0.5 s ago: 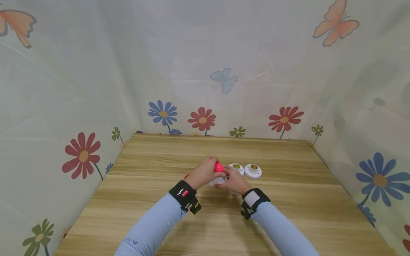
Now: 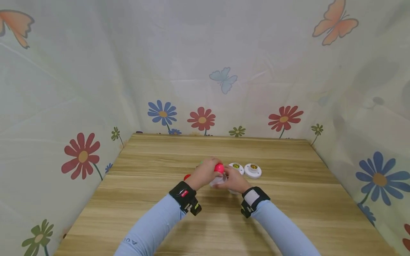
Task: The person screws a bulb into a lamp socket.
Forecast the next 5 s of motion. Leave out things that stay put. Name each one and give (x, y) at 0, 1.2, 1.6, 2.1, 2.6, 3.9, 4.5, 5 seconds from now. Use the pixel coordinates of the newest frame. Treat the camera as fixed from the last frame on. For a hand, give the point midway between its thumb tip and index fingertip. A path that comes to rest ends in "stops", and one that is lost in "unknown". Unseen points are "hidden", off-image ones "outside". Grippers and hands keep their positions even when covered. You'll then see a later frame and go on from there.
pink light bulb: (219, 169) (219, 168) (230, 158) (283, 156) (282, 168) stops
white round lamp socket: (218, 181) (217, 178) (226, 167) (279, 164) (279, 175) stops
white round lamp socket: hidden (234, 186) (234, 186) (234, 186) (234, 186) (233, 184) (226, 169) (217, 171)
left hand: (225, 169) (181, 166) (179, 167) (177, 168) (176, 168) (183, 170) stops
right hand: (217, 177) (218, 175) (229, 163) (279, 164) (283, 153) (237, 183) (227, 170) (217, 170)

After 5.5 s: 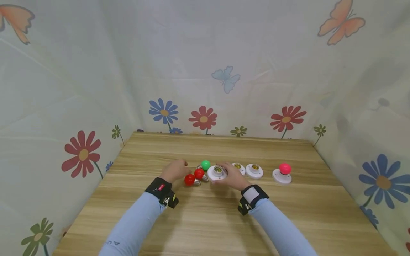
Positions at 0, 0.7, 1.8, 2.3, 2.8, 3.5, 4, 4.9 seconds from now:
red light bulb: (190, 180) (194, 170) (218, 166) (219, 165) (218, 166) stops
left hand: (193, 168) (200, 170) (224, 163) (224, 164) (224, 164) (224, 165) stops

